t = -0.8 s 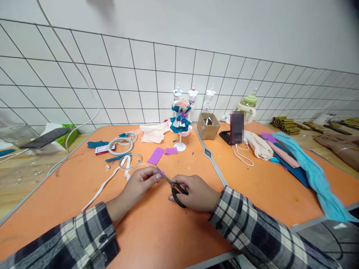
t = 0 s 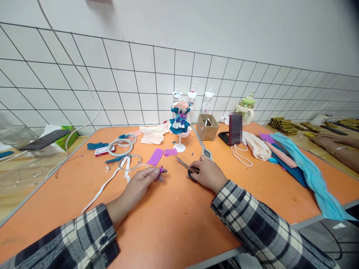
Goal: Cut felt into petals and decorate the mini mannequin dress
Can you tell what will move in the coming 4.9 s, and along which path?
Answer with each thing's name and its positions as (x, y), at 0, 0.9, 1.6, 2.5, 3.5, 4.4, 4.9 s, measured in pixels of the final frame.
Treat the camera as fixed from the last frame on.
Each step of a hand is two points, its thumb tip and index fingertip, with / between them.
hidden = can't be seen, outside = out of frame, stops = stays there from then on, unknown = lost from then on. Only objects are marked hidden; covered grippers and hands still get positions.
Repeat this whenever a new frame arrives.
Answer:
small purple felt bow: (161, 173) (170, 180) (170, 180) (171, 182) (169, 173) (168, 176) (169, 179)
left hand: (161, 169)/(165, 174) (172, 182)/(170, 183) (170, 180)/(169, 181) (171, 182)/(169, 184) (170, 174)/(170, 173) (171, 178)/(169, 177) (173, 182)/(171, 178)
right hand: (189, 175)/(191, 169) (175, 180)/(174, 177) (175, 180)/(175, 180) (172, 183)/(174, 185) (171, 176)/(172, 177) (173, 178)/(173, 180) (172, 181)/(172, 182)

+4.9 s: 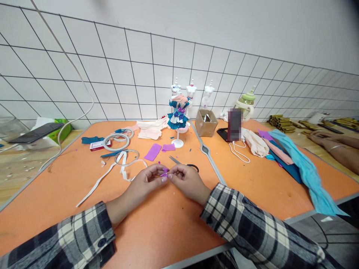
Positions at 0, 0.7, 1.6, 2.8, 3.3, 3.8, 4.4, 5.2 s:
small purple felt bow: (165, 174) (168, 175) (168, 177) (168, 172) (164, 154) (164, 161) (167, 163) (165, 161)
left hand: (169, 178)/(168, 173) (169, 175)/(168, 176) (170, 174)/(170, 177) (170, 174)/(171, 175) (166, 159)/(166, 156) (168, 165)/(167, 164) (169, 166)/(169, 166) (167, 163)/(168, 163)
right hand: (168, 176)/(169, 178) (172, 179)/(170, 176) (170, 175)/(170, 176) (170, 173)/(170, 173) (166, 153)/(166, 154) (168, 161)/(169, 164) stops

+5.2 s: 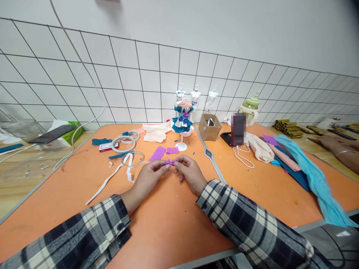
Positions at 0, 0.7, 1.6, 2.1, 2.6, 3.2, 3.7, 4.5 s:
small purple felt bow: (170, 163) (176, 124) (184, 123) (181, 123) (182, 123) (181, 123) (181, 124) hidden
left hand: (171, 166)/(172, 165) (182, 156)/(184, 150) (186, 158)/(186, 152) (186, 158)/(186, 152) (187, 158)/(187, 148) (186, 158)/(187, 150) (185, 154)/(185, 151) (178, 151)/(179, 151)
right hand: (173, 164)/(174, 163) (179, 126)/(179, 127) (183, 125)/(185, 127) (182, 124)/(194, 119) (186, 125)/(195, 121) (184, 127)/(180, 121) (186, 132)/(183, 121) (181, 155)/(175, 146)

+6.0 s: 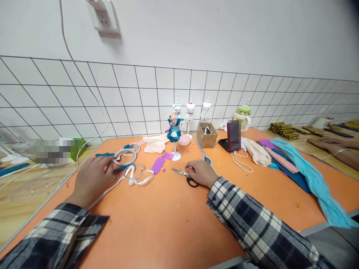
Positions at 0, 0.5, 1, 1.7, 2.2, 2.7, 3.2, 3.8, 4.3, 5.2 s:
black-handled scissors: (187, 176) (187, 176) (187, 176) (187, 176) (187, 176) (187, 176) (187, 176) (189, 173) (180, 184) (174, 188)
teal felt strip: (118, 170) (118, 171) (128, 167) (146, 161) (176, 180) (175, 187) (173, 187) (161, 170) (154, 167) (161, 174)
thin tape ring: (134, 171) (134, 171) hidden hidden (123, 169) stops
left hand: (116, 163)/(118, 161) (123, 170)/(123, 168) unknown
right hand: (188, 169)/(186, 170) (192, 178)/(188, 173) (191, 175)/(188, 170) (192, 176)/(192, 176) (182, 179)/(177, 176) (181, 181)/(176, 176) (180, 177)/(177, 171) (199, 178)/(196, 178) (176, 196)/(178, 191) (171, 203)/(172, 195)

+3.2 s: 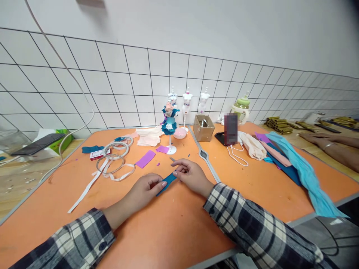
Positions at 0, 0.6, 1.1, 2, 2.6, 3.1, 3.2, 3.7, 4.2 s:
black-handled scissors: (174, 161) (184, 168) (175, 182) (168, 186) stops
teal felt strip: (167, 182) (153, 165) (146, 162) (154, 169) (153, 169) (154, 169) (154, 169) (156, 170) (157, 175)
left hand: (166, 182)/(158, 192) (153, 169)/(151, 174) (146, 165)/(145, 172) (153, 173)/(153, 176) (152, 172)/(151, 176) (153, 173)/(150, 177) (153, 173)/(150, 177) (155, 175)/(151, 181) (156, 177)/(153, 184)
right hand: (174, 172)/(171, 166) (195, 173)/(191, 172) (170, 192)/(172, 186) (165, 199)/(166, 190) (165, 197)/(166, 190) stops

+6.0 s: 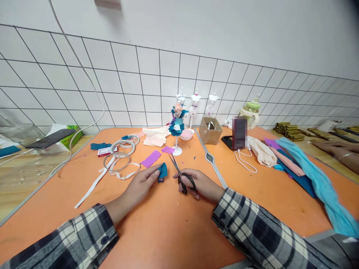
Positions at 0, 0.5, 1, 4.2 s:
black-handled scissors: (181, 176) (184, 168) (190, 169) (193, 190)
teal felt strip: (163, 171) (161, 173) (143, 166) hidden
left hand: (162, 172)/(166, 169) (157, 176)/(166, 167) (141, 165)/(140, 164) unknown
right hand: (178, 179)/(174, 179) (187, 176)/(188, 166) (194, 175)/(192, 167) unknown

